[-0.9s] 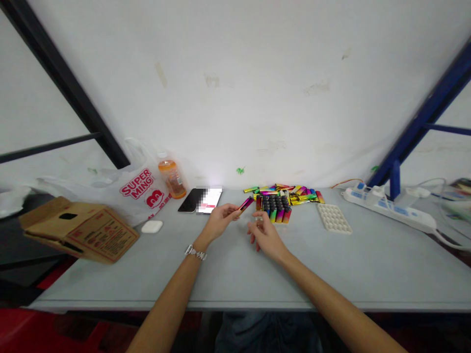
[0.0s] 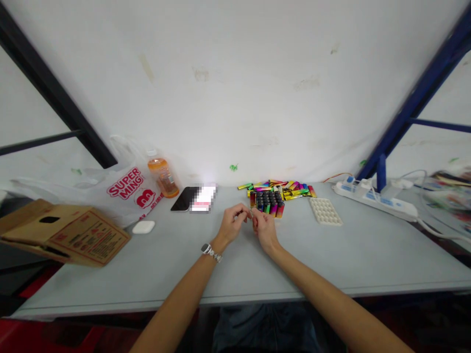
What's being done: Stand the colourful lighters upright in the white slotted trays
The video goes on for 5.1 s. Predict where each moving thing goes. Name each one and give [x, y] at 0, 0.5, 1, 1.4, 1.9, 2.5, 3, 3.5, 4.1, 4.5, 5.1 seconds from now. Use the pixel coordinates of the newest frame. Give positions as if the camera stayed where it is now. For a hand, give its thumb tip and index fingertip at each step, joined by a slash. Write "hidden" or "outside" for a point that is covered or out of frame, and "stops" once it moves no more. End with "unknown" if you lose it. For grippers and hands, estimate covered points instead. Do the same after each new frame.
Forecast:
pink gradient lighter: [252, 218] [250, 224] [250, 224] [251, 224] [251, 225] [250, 226] [250, 226] [251, 223] [250, 201] [254, 202] [253, 203]
left hand: [247, 215]/[250, 220] [248, 224]/[248, 230] [248, 223]/[247, 231] [250, 223]/[250, 230] [249, 224]/[248, 231] [248, 224]/[247, 232] [248, 224]/[247, 232] [251, 219]/[248, 218] [251, 201]/[248, 197] [257, 201]/[255, 196] [255, 202]/[252, 200]
right hand: [253, 209]/[255, 224] [250, 216]/[252, 228] [250, 216]/[252, 228] [249, 215]/[252, 229] [251, 215]/[252, 229] [250, 217]/[253, 229] [250, 217]/[252, 229] [250, 215]/[250, 220] [261, 218]/[259, 220] [259, 220]/[255, 227] [259, 221]/[254, 234]

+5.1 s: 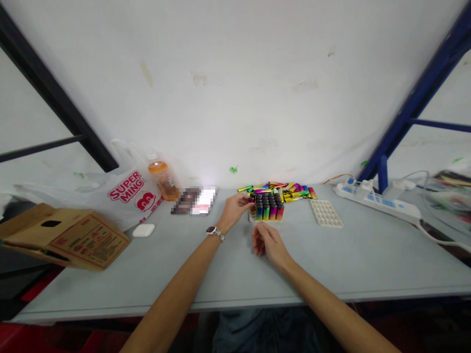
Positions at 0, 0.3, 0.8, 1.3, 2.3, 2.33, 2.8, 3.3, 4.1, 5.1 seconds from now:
green-yellow gradient lighter: [245, 188] [245, 188] [245, 188] [247, 188] [252, 225] [252, 225] [257, 228] stops
left hand: [255, 204]/[252, 201] [253, 205]/[251, 206] [240, 193]/[243, 191] [245, 189]/[247, 190] [252, 222]/[252, 222] [253, 223]/[253, 223] [251, 233]/[253, 223] [252, 233]/[254, 225] stops
right hand: [258, 223]/[254, 236] [257, 224]/[253, 237] [253, 224]/[252, 236] [254, 224]/[253, 236] [250, 216]/[247, 222] [251, 215]/[247, 223] [252, 220]/[253, 235] stops

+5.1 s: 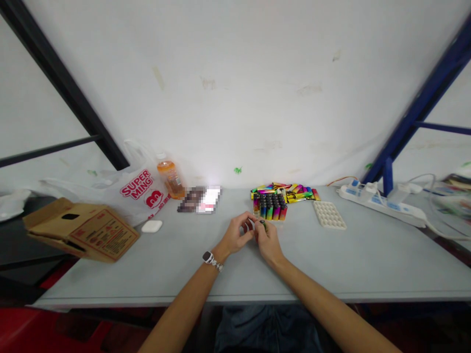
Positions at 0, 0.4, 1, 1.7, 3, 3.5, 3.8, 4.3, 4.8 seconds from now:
green-yellow gradient lighter: [261, 226] [260, 225] [262, 225] [248, 208] [256, 205] [256, 207] [257, 207] hidden hidden
left hand: [257, 232]/[258, 224] [257, 232]/[258, 225] [258, 231]/[258, 224] [249, 206]/[246, 203] [257, 203]/[255, 201] [257, 205]/[254, 203] [253, 216]/[261, 192] [262, 219]/[269, 191] [260, 215]/[258, 190]
right hand: [256, 221]/[255, 232] [256, 221]/[255, 232] [255, 220]/[253, 231] [263, 224]/[261, 222] [270, 223]/[267, 234] [269, 223]/[267, 234] [269, 224]/[266, 234] [281, 216]/[282, 206] [273, 218]/[287, 190]

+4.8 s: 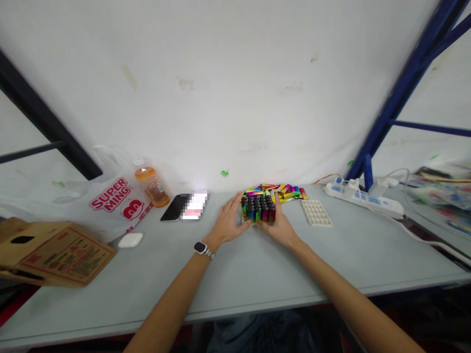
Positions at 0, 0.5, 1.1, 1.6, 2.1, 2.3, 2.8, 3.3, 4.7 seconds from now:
blue gradient lighter: hidden [249, 188] [251, 183] [247, 213] [256, 221] [257, 226] [258, 232] stops
left hand: [248, 219]/[244, 194] [249, 188]/[250, 187] [248, 188]/[249, 185] [250, 225]/[244, 218] [248, 225]/[246, 224] [253, 230]/[251, 226] [255, 235]/[251, 229] stops
right hand: [261, 222]/[274, 192] [262, 222]/[277, 195] [267, 217]/[280, 197] [256, 223]/[257, 211] [254, 216]/[248, 219] [258, 212]/[254, 229] [256, 223]/[254, 233] [256, 225]/[254, 233] [255, 218]/[252, 234]

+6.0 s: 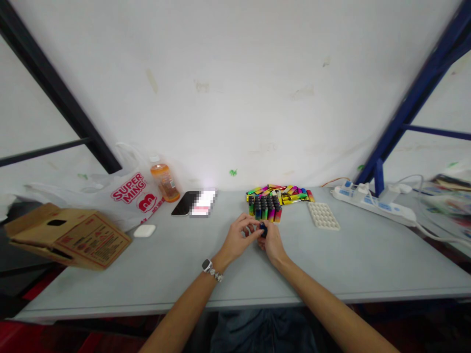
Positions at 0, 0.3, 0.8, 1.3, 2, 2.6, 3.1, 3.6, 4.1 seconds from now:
blue gradient lighter: [263, 229] [263, 229] [261, 231] [252, 226] [251, 206] [252, 208] [261, 211] stops
left hand: [263, 231]/[262, 226] [263, 231]/[261, 226] [260, 228]/[255, 222] [253, 222]/[251, 222] [253, 209]/[252, 206] [252, 211]/[251, 208] [252, 214]/[247, 206] [258, 229]/[252, 198] [254, 225]/[251, 202]
right hand: [262, 223]/[259, 231] [262, 222]/[260, 231] [262, 217]/[256, 231] [255, 225]/[251, 219] [261, 232]/[258, 235] [260, 235]/[256, 237] [261, 234]/[258, 235] [275, 220]/[285, 198] [273, 227]/[286, 202]

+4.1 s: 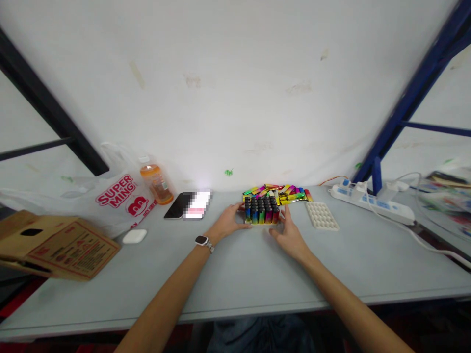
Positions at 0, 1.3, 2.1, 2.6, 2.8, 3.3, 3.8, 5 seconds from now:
magenta gradient lighter: hidden [263, 187] [241, 221] [250, 227] stops
white slotted tray of lighters: [261, 214] [272, 213] stops
left hand: [251, 228]/[247, 204] [261, 197]/[260, 194] [247, 227]/[243, 215] [242, 236]/[243, 217] [241, 235]/[242, 221] [244, 236]/[246, 221] stops
right hand: [270, 230]/[283, 203] [278, 237]/[283, 238] [245, 228]/[249, 227] [239, 224]/[243, 235] stops

